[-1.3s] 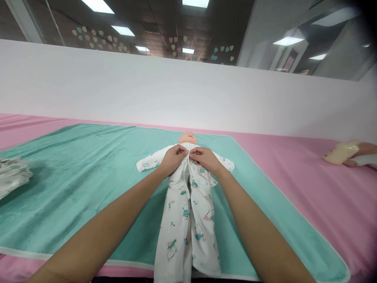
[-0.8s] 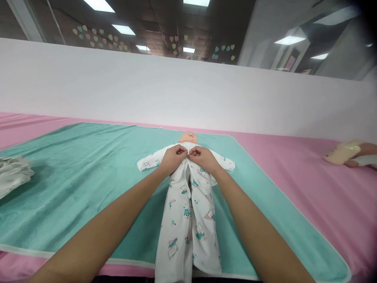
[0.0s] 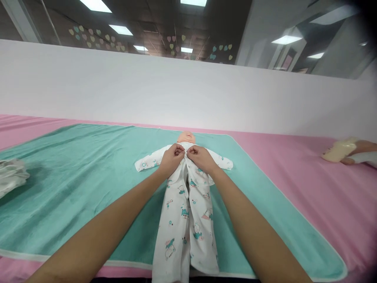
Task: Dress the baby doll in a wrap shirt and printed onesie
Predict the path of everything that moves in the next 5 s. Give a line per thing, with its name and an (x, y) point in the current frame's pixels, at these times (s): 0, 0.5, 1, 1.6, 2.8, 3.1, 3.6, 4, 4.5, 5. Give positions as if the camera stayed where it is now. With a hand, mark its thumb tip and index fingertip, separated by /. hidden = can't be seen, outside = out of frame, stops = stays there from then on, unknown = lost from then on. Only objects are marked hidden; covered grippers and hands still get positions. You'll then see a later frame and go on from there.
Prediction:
left hand: (184, 153)/(184, 152) (184, 153)/(184, 152) (184, 153)/(184, 152) (183, 152)/(184, 152) (184, 154)/(176, 152) (184, 154)/(176, 152) (184, 153)/(187, 151) (181, 164)/(183, 164) (182, 169)/(184, 169) (186, 164)/(185, 167)
right hand: (190, 154)/(188, 156) (188, 151)/(190, 155) (189, 155)/(188, 158) (188, 155)/(188, 156) (186, 153)/(189, 156) (188, 153)/(192, 158) (189, 151)/(191, 158) (183, 166)/(195, 170) (191, 171)/(196, 175) (188, 164)/(190, 170)

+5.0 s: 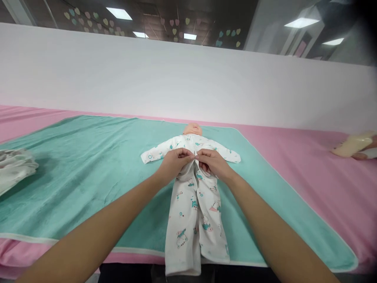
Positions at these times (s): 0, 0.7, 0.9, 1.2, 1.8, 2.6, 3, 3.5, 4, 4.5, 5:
left hand: (195, 156)/(193, 159) (193, 160)/(193, 160) (192, 159)/(192, 159) (190, 161)/(192, 161) (193, 161)/(193, 161) (194, 160)/(193, 163) (195, 163)/(193, 163) (190, 166)/(193, 163) stops
right hand: (197, 156)/(199, 162) (195, 159)/(197, 164) (196, 157)/(198, 161) (194, 170)/(201, 169) (198, 165)/(202, 167) (196, 165)/(198, 169) (200, 169)/(197, 167) (201, 169)/(196, 167) (201, 169)/(196, 168) (201, 164)/(196, 164) (204, 164)/(195, 164)

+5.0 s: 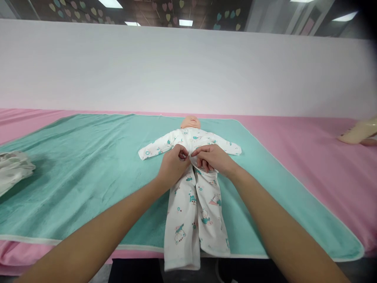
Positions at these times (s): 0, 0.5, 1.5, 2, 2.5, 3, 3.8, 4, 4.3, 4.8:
right hand: (202, 159)/(193, 158) (194, 160)/(194, 159) (198, 160)/(191, 160) (199, 158)/(193, 159) (198, 157)/(193, 158) (195, 157)/(192, 160) (192, 155)/(194, 156) (191, 157)/(193, 156) (191, 158)/(194, 158) (193, 155)/(194, 159)

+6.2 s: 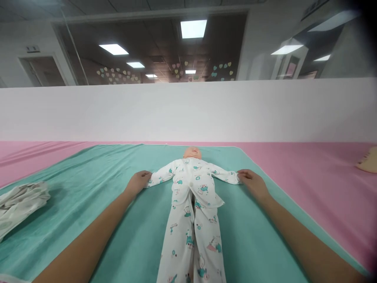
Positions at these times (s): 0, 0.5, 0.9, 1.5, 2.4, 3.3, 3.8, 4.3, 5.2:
left hand: (152, 175)/(153, 177) (148, 173)/(145, 163) (150, 174)/(149, 169) (142, 166)/(139, 165) (167, 178)/(166, 167) (163, 180)/(167, 167) (164, 180)/(164, 167) (160, 179)/(160, 171) (154, 190)/(157, 180)
right hand: (239, 175)/(238, 173) (240, 175)/(238, 172) (238, 179)/(236, 175) (256, 172)/(255, 169) (216, 210)/(219, 204) (215, 196)/(223, 211) (219, 188)/(219, 187) (232, 182)/(232, 177) (248, 185)/(242, 178)

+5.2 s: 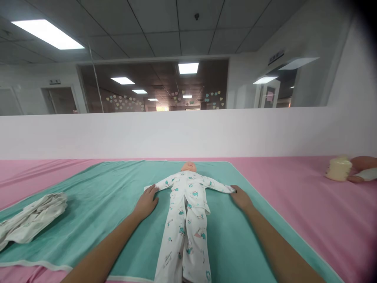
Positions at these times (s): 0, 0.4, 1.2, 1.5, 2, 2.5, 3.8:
baby doll in white printed outfit: (187, 204) (187, 204) (187, 204) (187, 194) stops
left hand: (156, 198)/(159, 190) (157, 198)/(159, 190) (173, 197)/(176, 192) (180, 205)/(173, 185) (178, 202)/(178, 190) (193, 243)/(194, 235) (175, 198)/(175, 196)
right hand: (233, 193)/(229, 188) (232, 194)/(228, 188) (204, 192)/(208, 203) (200, 194)/(199, 187) (200, 196)/(203, 197) (197, 202)/(206, 213) (205, 199)/(204, 199)

